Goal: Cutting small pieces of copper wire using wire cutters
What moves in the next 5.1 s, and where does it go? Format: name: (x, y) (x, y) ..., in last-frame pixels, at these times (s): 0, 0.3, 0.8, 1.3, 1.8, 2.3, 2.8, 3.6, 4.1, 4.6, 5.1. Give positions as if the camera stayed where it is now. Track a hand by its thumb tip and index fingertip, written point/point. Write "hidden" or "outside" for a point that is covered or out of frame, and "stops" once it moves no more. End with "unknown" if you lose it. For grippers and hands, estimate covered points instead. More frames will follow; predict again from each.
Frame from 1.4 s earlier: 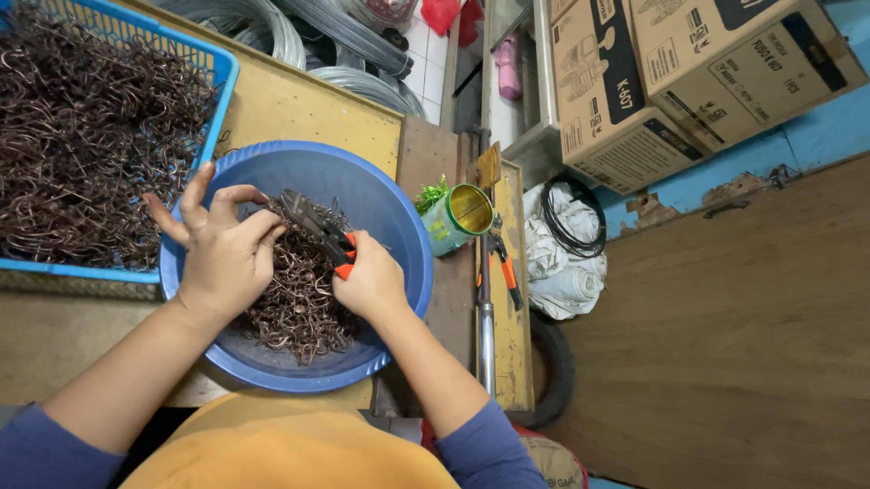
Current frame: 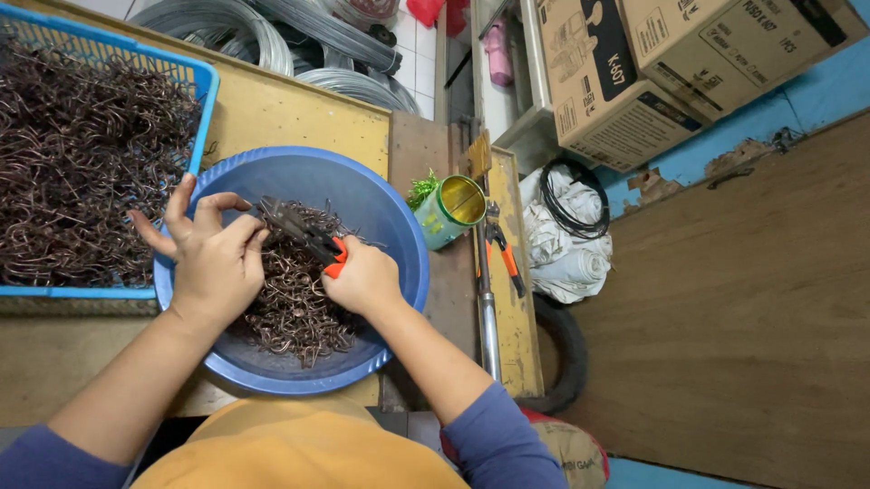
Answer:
orange-handled wire cutters: (317, 242) (316, 241) (318, 238) (316, 242) (320, 239) (314, 241) (357, 232) (342, 243) (327, 247) (326, 248) (335, 251)
left hand: (258, 233)/(261, 237) (254, 236)/(259, 236) (254, 234)/(256, 234) (254, 235)/(259, 238) (258, 237)/(262, 239) (256, 232)/(255, 236) (274, 237)/(263, 231) (103, 218)/(21, 189) (46, 230)/(44, 204) (41, 219)/(16, 215) (75, 251)/(6, 233)
right hand: (330, 272)/(343, 263) (330, 272)/(344, 265) (327, 270)/(347, 244) (336, 273)/(337, 249) (341, 270)/(343, 256) (338, 271)/(344, 258) (355, 255)/(364, 233) (357, 263)/(365, 214) (357, 272)/(355, 215) (359, 272)/(357, 216) (364, 279)/(364, 221)

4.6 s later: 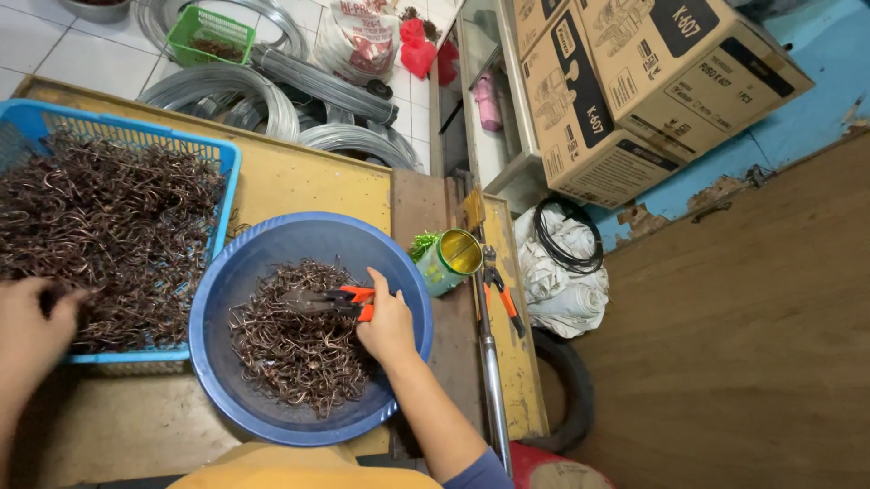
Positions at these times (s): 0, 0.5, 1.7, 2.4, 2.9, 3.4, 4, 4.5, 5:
orange-handled wire cutters: (343, 302) (350, 304) (349, 307) (346, 306) (353, 297) (392, 276) (373, 290) (366, 295) (368, 285)
small bent copper wire piece: hidden hidden hidden (110, 266) (146, 272) (317, 258) (321, 253) (295, 251) (297, 261)
left hand: (86, 287)/(64, 285) (115, 315)/(56, 301) unknown
right hand: (373, 322)/(370, 270) (378, 328)/(376, 275) (380, 328)/(378, 275) (380, 323)/(376, 273) (378, 317)/(379, 267) (369, 307)/(380, 286) (352, 322)/(372, 289) (357, 321)/(370, 280) (364, 311)/(374, 263)

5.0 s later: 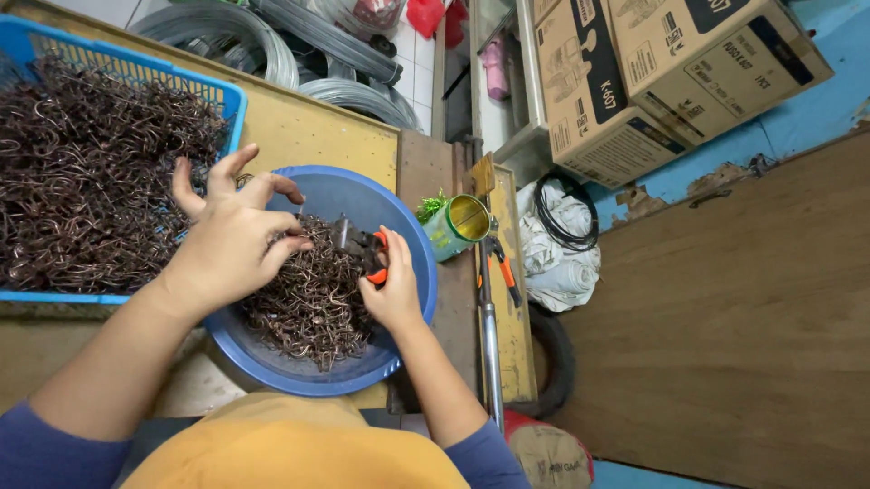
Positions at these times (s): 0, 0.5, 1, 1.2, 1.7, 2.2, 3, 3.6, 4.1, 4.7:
orange-handled wire cutters: (371, 251) (365, 254) (361, 255) (357, 258) (357, 262) (357, 264) (351, 263) stops
small bent copper wire piece: (302, 221) (332, 244) (330, 244) (324, 243) (324, 247) (323, 246) (314, 245) stops
left hand: (306, 245)/(295, 242) (327, 262)/(315, 258) (325, 262)/(316, 259) (321, 260)/(312, 257) (323, 262)/(314, 257) (319, 261)/(311, 255) (311, 259)/(304, 255) (304, 251)/(298, 247) (302, 244)/(297, 241) (311, 251)/(305, 252)
right hand: (366, 278)/(378, 229) (365, 282)/(377, 233) (360, 282)/(376, 239) (357, 282)/(374, 241) (355, 290)/(369, 248) (353, 291)/(365, 253) (359, 294)/(363, 252) (353, 291)/(369, 259) (343, 304)/(353, 269) (352, 293)/(357, 267)

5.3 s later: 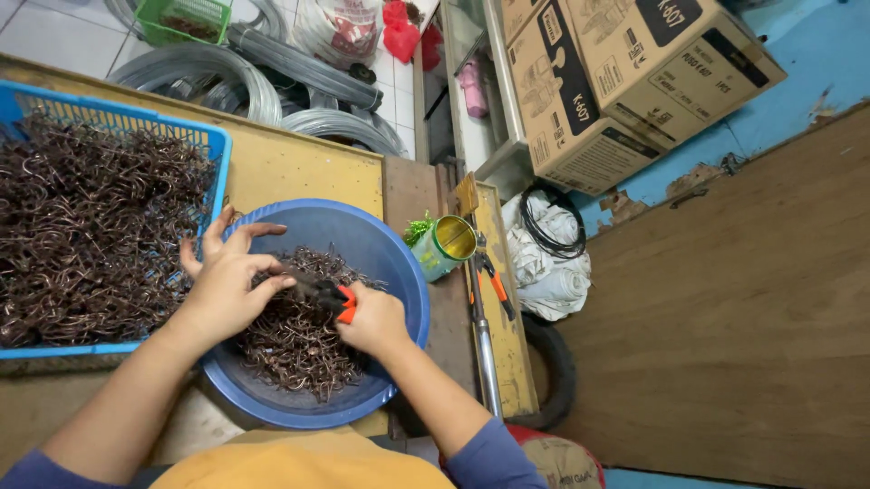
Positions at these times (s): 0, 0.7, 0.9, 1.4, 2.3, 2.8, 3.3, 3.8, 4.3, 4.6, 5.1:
orange-handled wire cutters: (329, 295) (347, 280) (347, 277) (355, 280) (340, 285) (340, 285) (350, 284) (347, 287) (364, 268) (362, 268) (357, 273)
small bent copper wire piece: hidden hidden hidden hidden (131, 262) (175, 249) (296, 274) (279, 279) (265, 229) (294, 231) (291, 288)
left hand: (291, 279)/(287, 279) (281, 313)/(280, 254) (258, 294)/(261, 247) (165, 306)/(151, 289) (133, 267)/(129, 248) (160, 243)/(166, 239) (284, 284)/(298, 269) (278, 293)/(284, 280) (280, 246)/(285, 246) (295, 266)/(303, 264) (288, 303)/(287, 296)
right hand: (344, 320)/(351, 303) (359, 302)/(366, 281) (361, 299)/(363, 280) (364, 301)/(360, 258) (360, 305)/(351, 263) (359, 305)/(352, 263) (360, 302)/(364, 261) (358, 305)/(361, 264) (367, 291)/(384, 255) (367, 291)/(381, 257) (364, 296)/(375, 264)

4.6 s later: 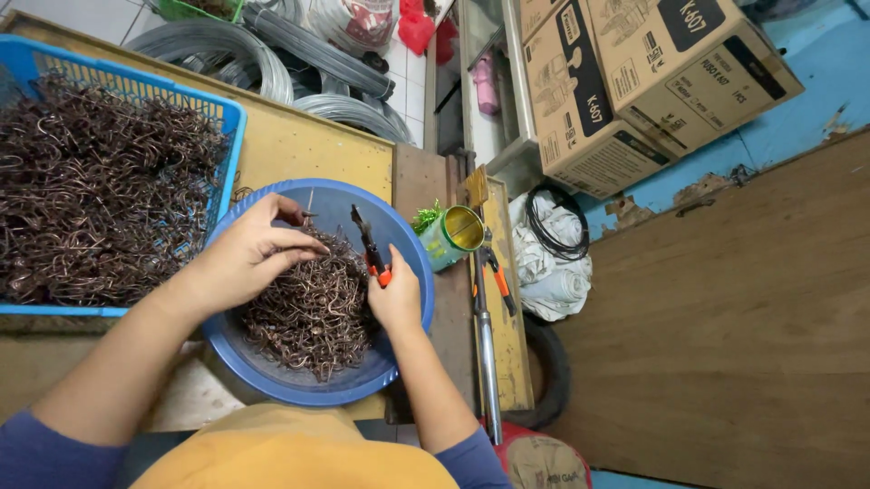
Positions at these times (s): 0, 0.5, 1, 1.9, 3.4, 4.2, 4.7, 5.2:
orange-handled wire cutters: (372, 255) (367, 260) (345, 278) (360, 267) (347, 268) (343, 272) stops
small bent copper wire piece: (311, 212) (301, 271) (297, 272) (305, 264) (316, 263) (314, 262) stops
left hand: (311, 247)/(319, 246) (297, 285)/(296, 279) (293, 284)/(288, 279) (311, 269)/(301, 274) (319, 282)/(308, 280) (319, 282)/(308, 278) (315, 278)/(307, 274) (310, 273)/(304, 276)
right hand: (376, 278)/(391, 246) (373, 283)/(385, 252) (360, 298)/(354, 264) (366, 299)/(368, 246) (365, 300)/(366, 252) (361, 303)/(359, 259) (336, 299)/(351, 262) (352, 312)/(351, 259)

